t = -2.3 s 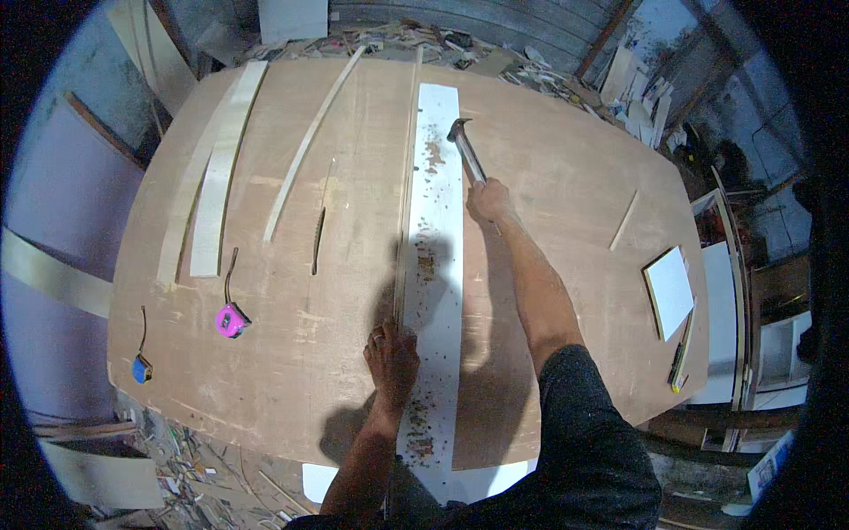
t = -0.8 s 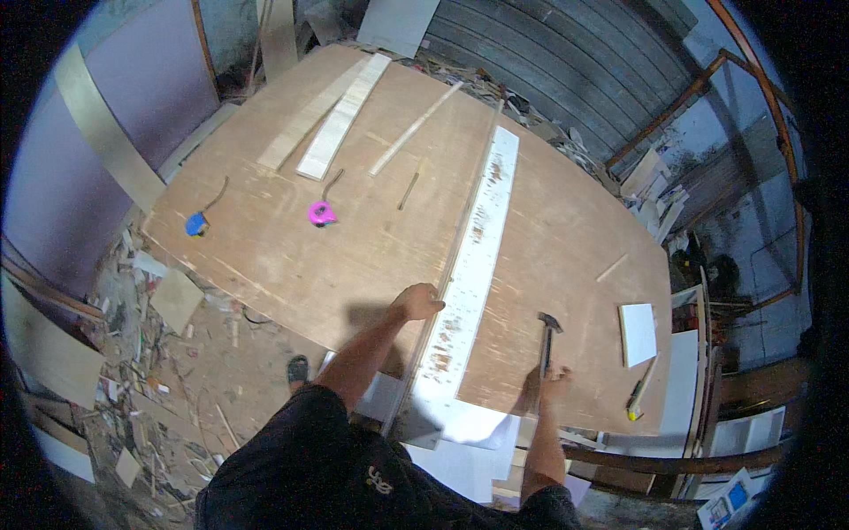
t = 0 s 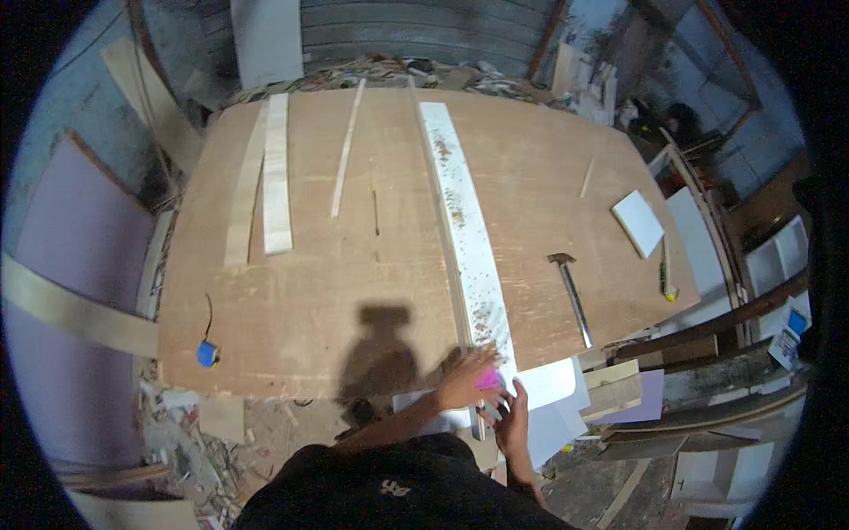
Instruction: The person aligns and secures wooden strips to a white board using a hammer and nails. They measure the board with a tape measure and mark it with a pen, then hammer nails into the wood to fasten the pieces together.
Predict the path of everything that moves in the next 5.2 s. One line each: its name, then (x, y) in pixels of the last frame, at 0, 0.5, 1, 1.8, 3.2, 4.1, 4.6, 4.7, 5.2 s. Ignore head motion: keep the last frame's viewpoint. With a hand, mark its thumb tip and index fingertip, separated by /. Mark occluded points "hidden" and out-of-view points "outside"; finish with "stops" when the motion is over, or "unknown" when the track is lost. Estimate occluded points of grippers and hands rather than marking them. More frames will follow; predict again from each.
pink and teal tape measure: (487, 379) (590, 288) stops
thin wooden stick: (348, 144) (348, 144) (347, 145) (169, 192) hidden hidden hidden hidden hidden
wide pale plywood strip: (276, 171) (276, 171) (276, 171) (277, 179) (308, 279) (305, 279) (308, 270) stops
left hand: (494, 394)/(496, 356) (381, 367)/(351, 339) (343, 219)/(326, 212) (289, 218)/(262, 211) (215, 311)/(228, 275) (237, 299)/(243, 271) (246, 294)/(252, 259) (246, 291)/(252, 258) (257, 293)/(249, 256)
right hand: (521, 394)/(509, 386) (581, 287)/(593, 279) (575, 412)/(584, 408) (489, 418)/(496, 411) (393, 385)/(392, 372) (341, 299)/(353, 275) (353, 282)/(361, 260) (354, 281)/(362, 260) (347, 328)/(358, 310)

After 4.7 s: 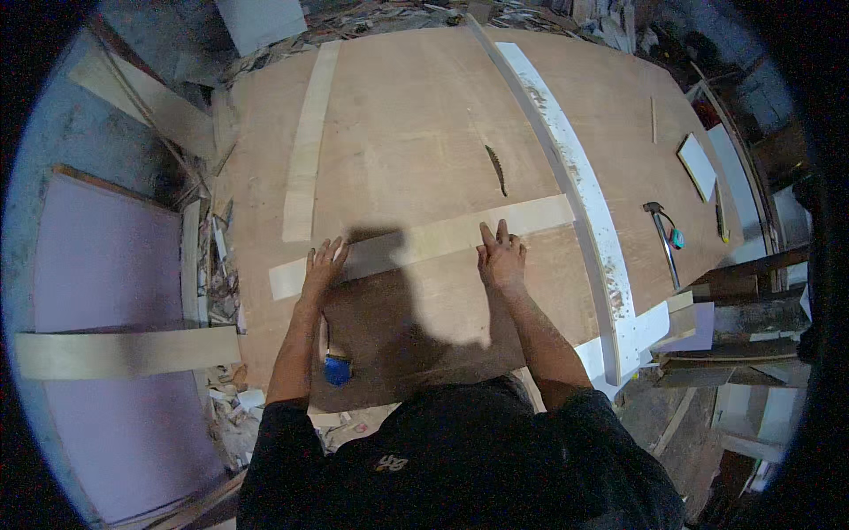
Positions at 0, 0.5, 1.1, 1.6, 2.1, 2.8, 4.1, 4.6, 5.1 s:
wide pale plywood strip: (424, 241) (428, 238) (542, 288) stops
left hand: (340, 277)/(346, 239) (364, 278)/(343, 238) outside unknown
right hand: (481, 248)/(485, 223) (488, 301)/(494, 279) (508, 498)/(505, 496) outside (450, 524)/(445, 520) (578, 506)/(569, 505) (656, 420)/(654, 416) (652, 392)/(651, 388) (660, 370)/(658, 370)

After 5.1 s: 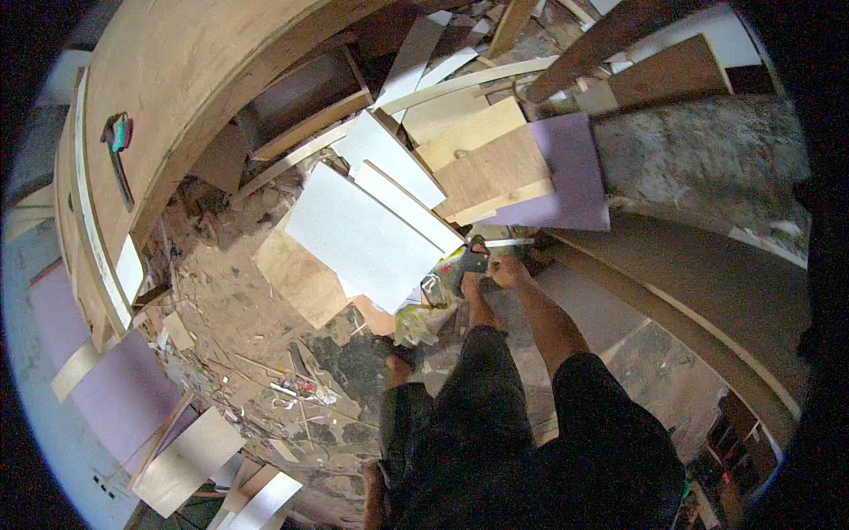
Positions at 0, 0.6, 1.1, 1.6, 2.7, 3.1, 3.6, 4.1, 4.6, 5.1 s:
wide pale plywood strip: (70, 280) (70, 280) (70, 280) (70, 280) (70, 280) (70, 280) (70, 280) (62, 259) stops
white rectangular panel: (411, 207) (409, 205) (413, 245) (329, 363) (141, 305) (131, 262) (134, 246) (139, 240) (130, 249) (130, 252)
left hand: (384, 458)/(384, 461) (441, 451)/(441, 448) (434, 431)/(432, 426) (329, 406)/(317, 389) (129, 338)/(124, 327) (127, 285)/(124, 275) (119, 268)/(120, 263) (105, 205)/(97, 191) (100, 191)/(92, 182) (102, 194)/(95, 185)
right hand: (488, 265)/(491, 263) (457, 248)/(467, 236) (463, 276)/(464, 278) (428, 396)/(426, 381) (160, 364)/(144, 333) (144, 343)/(130, 320) (130, 294)/(121, 270) (122, 284)/(115, 261) (123, 289)/(114, 268) (124, 296)/(112, 277)

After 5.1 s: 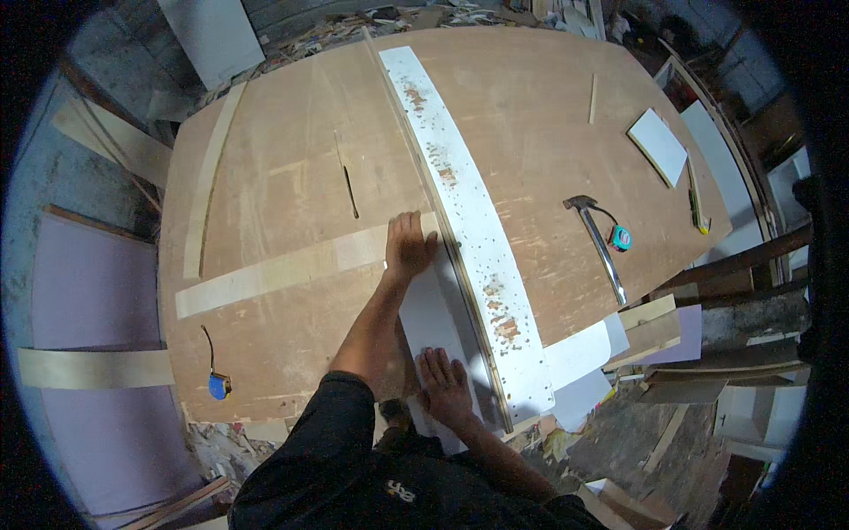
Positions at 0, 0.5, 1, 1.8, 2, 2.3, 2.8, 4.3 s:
wide pale plywood strip: (305, 264) (307, 283) (301, 291) (262, 265) (257, 209) (111, 190) (133, 285) (316, 278)
white rectangular panel: (444, 334) (445, 353) (446, 359) (451, 365) (450, 364) (448, 363) (445, 367) (453, 371)
left hand: (434, 234)/(418, 212) (433, 263)/(419, 229) (370, 302)/(359, 255) (306, 281)/(286, 208) (279, 301)/(210, 174) unknown
right hand: (421, 389)/(424, 357) (426, 410)/(428, 377) (482, 441)/(498, 427) (486, 429)/(491, 426) (486, 426)/(491, 420) (485, 424)/(488, 414) (487, 428)/(487, 421) (482, 444)/(503, 433)

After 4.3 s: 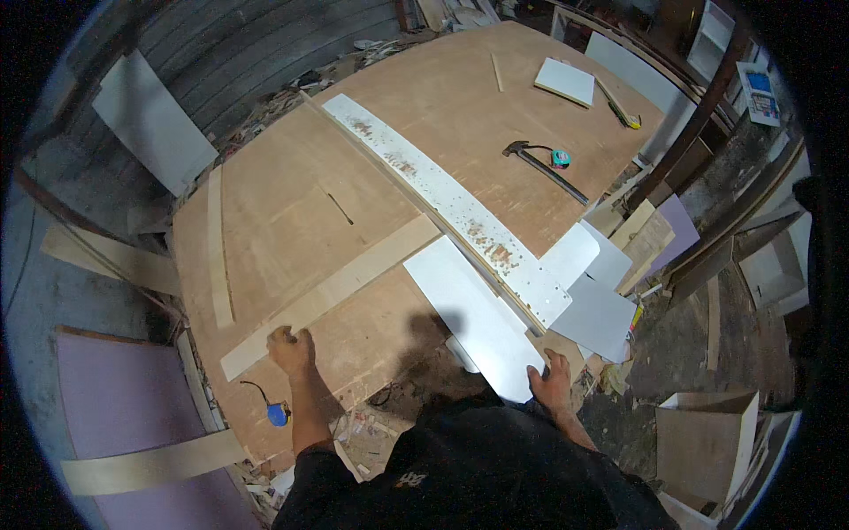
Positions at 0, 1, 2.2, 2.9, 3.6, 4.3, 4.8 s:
wide pale plywood strip: (334, 291) (328, 286) (320, 276) (319, 271) (316, 270) (319, 284) (319, 289)
white rectangular panel: (475, 315) (466, 296) (454, 288) (448, 285) (446, 284) (461, 289) (466, 295)
left hand: (304, 334)/(289, 331) (342, 302)/(325, 275) (418, 229)/(400, 212) (416, 216)/(398, 202) (411, 207)/(394, 195) (421, 214)/(402, 203) (427, 226)/(409, 213)
right hand: (530, 369)/(544, 351) (458, 335)/(454, 305) (446, 330)/(441, 298) (440, 324)/(437, 293) (442, 320)/(436, 290) (453, 333)/(447, 300) (458, 336)/(451, 304)

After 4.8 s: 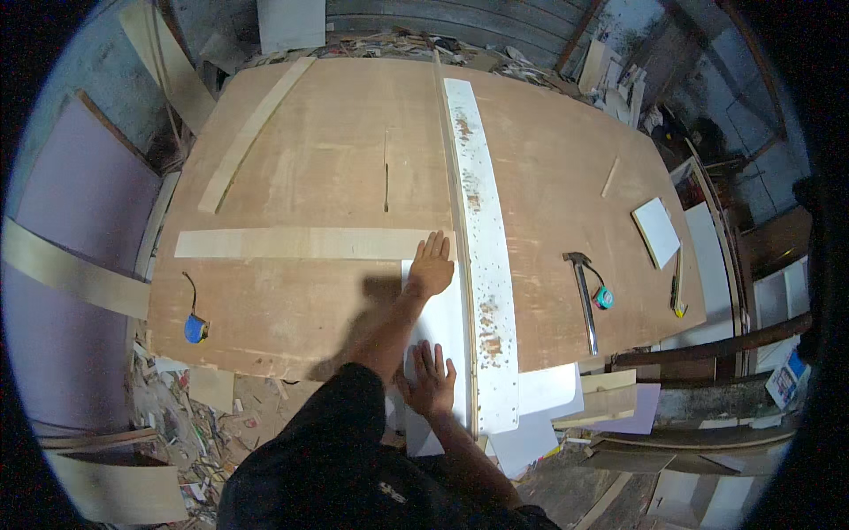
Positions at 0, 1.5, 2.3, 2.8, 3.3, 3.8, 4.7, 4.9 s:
wide pale plywood strip: (313, 242) (331, 242) (309, 245) (317, 260) (317, 250) (316, 248) (319, 236) (321, 236)
white rectangular panel: (435, 351) (422, 349) (435, 357) (436, 377) (434, 361) (428, 359) (430, 345) (428, 344)
left hand: (451, 264)/(444, 239) (434, 266)/(432, 244) (446, 256)/(439, 231) (431, 291)/(435, 259) (433, 260)/(433, 238) (440, 261)/(436, 236) (445, 245)/(438, 221) (447, 247)/(438, 223)
right hand: (401, 379)/(417, 348) (389, 380)/(408, 346) (401, 389)/(420, 357) (400, 430)/(427, 401) (399, 407)/(412, 379) (398, 405)/(410, 378) (396, 393)/(414, 362) (395, 396)/(412, 363)

